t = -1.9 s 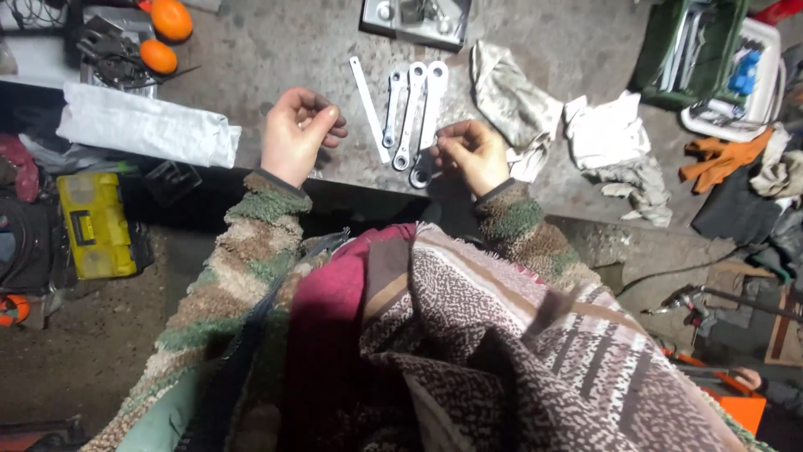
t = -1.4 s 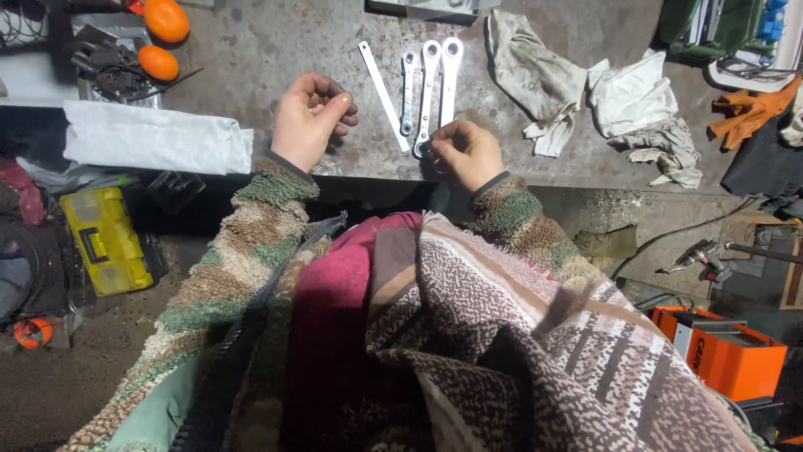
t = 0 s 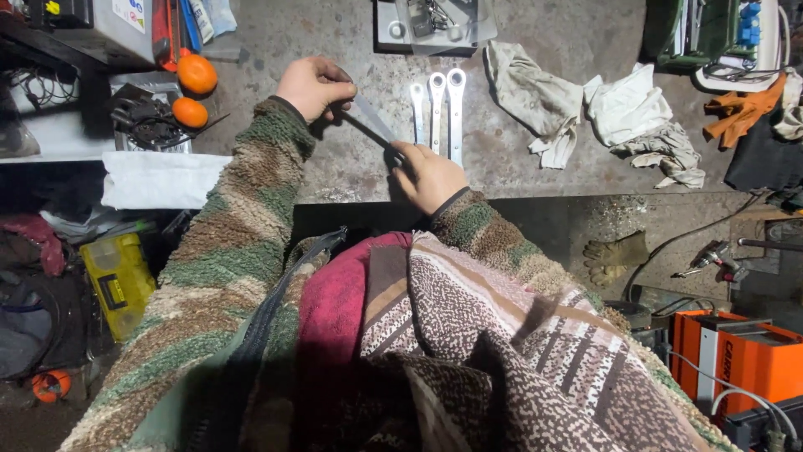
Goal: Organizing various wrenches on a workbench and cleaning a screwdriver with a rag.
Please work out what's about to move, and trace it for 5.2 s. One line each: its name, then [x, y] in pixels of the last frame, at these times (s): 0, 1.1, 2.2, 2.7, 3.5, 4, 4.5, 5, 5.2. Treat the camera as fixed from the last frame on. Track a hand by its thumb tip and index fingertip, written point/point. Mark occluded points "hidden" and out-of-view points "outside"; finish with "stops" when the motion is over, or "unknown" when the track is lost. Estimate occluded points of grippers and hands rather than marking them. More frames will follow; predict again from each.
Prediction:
flat steel ruler: [374, 122] [515, 60] hidden hidden hidden hidden hidden hidden hidden
left hand: [354, 89]/[347, 86] [434, 32]/[429, 26] [397, 86]/[395, 92] [380, 92]/[376, 91] [372, 99]/[371, 101] [373, 112]/[372, 114] [406, 121]/[405, 120] [409, 130]/[398, 129] [415, 138]/[407, 136]
right hand: [396, 169]/[393, 141] [519, 87]/[514, 84] unknown

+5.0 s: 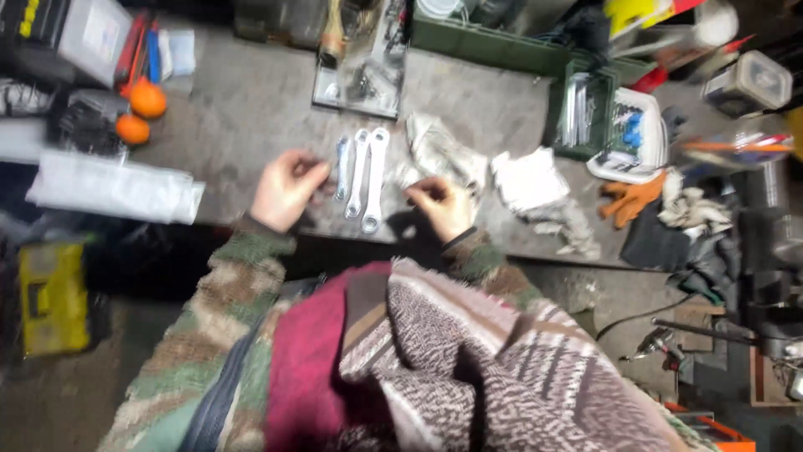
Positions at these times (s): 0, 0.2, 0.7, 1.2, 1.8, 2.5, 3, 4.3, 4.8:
large silver ratchet wrench: [375, 180] [375, 180] [375, 180] [375, 180] [372, 170] [390, 167] [465, 78] hidden hidden
left hand: [328, 166]/[322, 166] [334, 175]/[331, 173] [325, 184]/[324, 183] [287, 185]/[288, 184] [282, 182]/[283, 182] [295, 175]/[295, 173] [324, 166]/[323, 163] unknown
right hand: [409, 190]/[415, 185] [406, 201]/[412, 198] [383, 216]/[390, 213] [388, 189]/[392, 187] [381, 180]/[400, 186] [396, 177]/[412, 184] [453, 98]/[466, 98] unknown

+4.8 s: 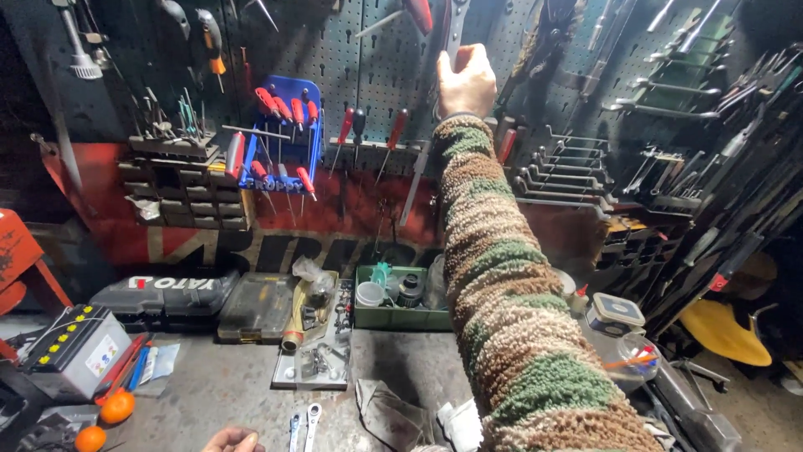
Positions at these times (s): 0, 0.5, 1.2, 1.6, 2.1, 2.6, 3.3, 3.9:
medium silver ratchet wrench: [310, 436] [310, 436] [310, 436] [310, 436] [310, 436] [303, 438] [309, 435] [342, 390]
right hand: [445, 52]/[459, 56] [439, 58]/[454, 60] [400, 310]/[407, 306] [364, 429]/[370, 426] outside outside outside [357, 408]/[375, 408]

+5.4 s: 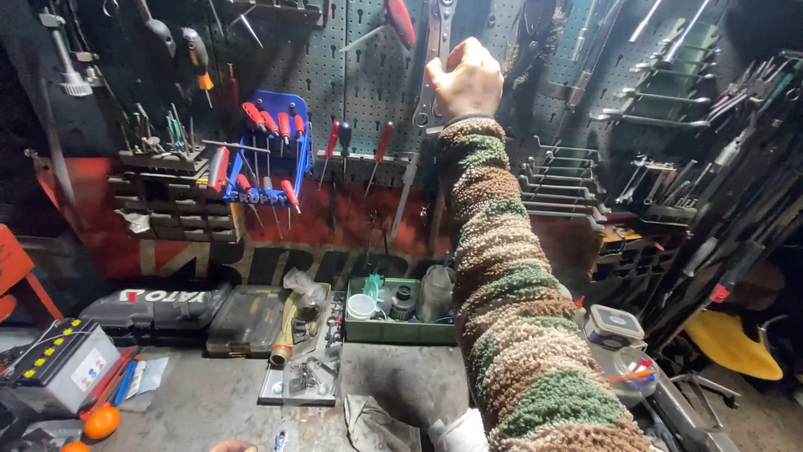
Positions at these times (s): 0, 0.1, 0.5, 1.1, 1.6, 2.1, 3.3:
right hand: [435, 59]/[451, 66] [431, 60]/[448, 68] [425, 65]/[443, 71] [416, 136]/[427, 140] [340, 335]/[350, 334] [320, 447]/[326, 446] outside

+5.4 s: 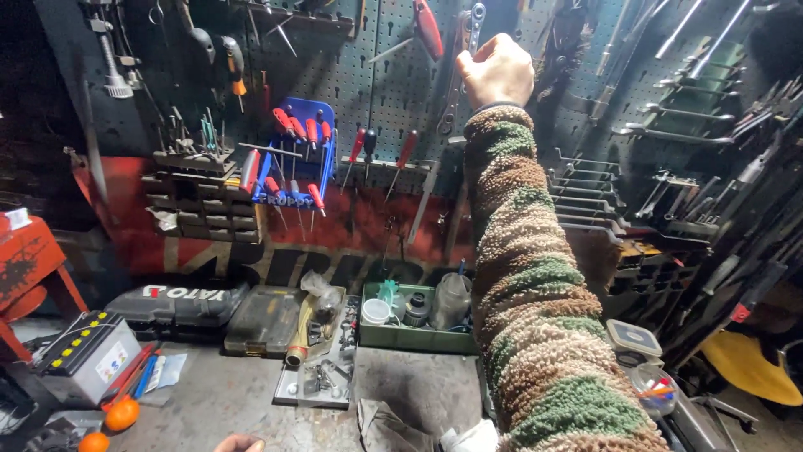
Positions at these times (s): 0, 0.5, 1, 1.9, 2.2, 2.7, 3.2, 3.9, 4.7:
small bluish ratchet wrench: [474, 35] [465, 41] [467, 60] hidden hidden hidden hidden hidden hidden
stained off-white rag: [391, 428] [391, 428] [391, 428] [391, 428] [400, 426] outside [349, 427] [379, 395] [357, 376]
right hand: [465, 52]/[478, 62] [455, 54]/[470, 65] [453, 98]/[468, 112] [445, 450]/[445, 447] outside/[436, 436] outside [371, 426]/[377, 398] [390, 392]/[369, 385] [366, 375]/[385, 338]

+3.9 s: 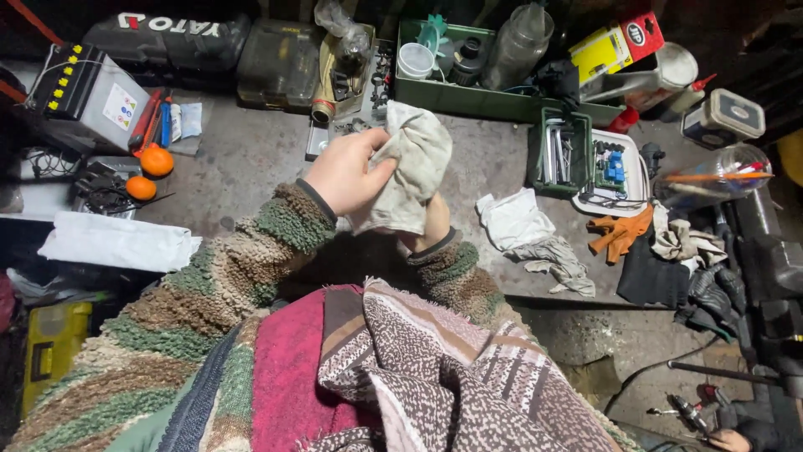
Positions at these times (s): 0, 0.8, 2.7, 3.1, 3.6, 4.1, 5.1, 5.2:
stained off-white rag: [408, 167] [377, 146] [458, 89] [439, 37] [424, 187] [423, 224] [412, 215] [411, 216]
black and yellow screwdriver: hidden hidden hidden outside [418, 114] [399, 153] [402, 162] [403, 162]
left hand: [395, 163]/[392, 147] [385, 103]/[392, 83] unknown
right hand: [420, 164]/[396, 155] [392, 144]/[416, 101] [482, 85]/[491, 66] [417, 82]/[452, 32] [440, 150]/[432, 148] [418, 181]/[415, 184] [423, 201]/[430, 198] [423, 202]/[430, 199]

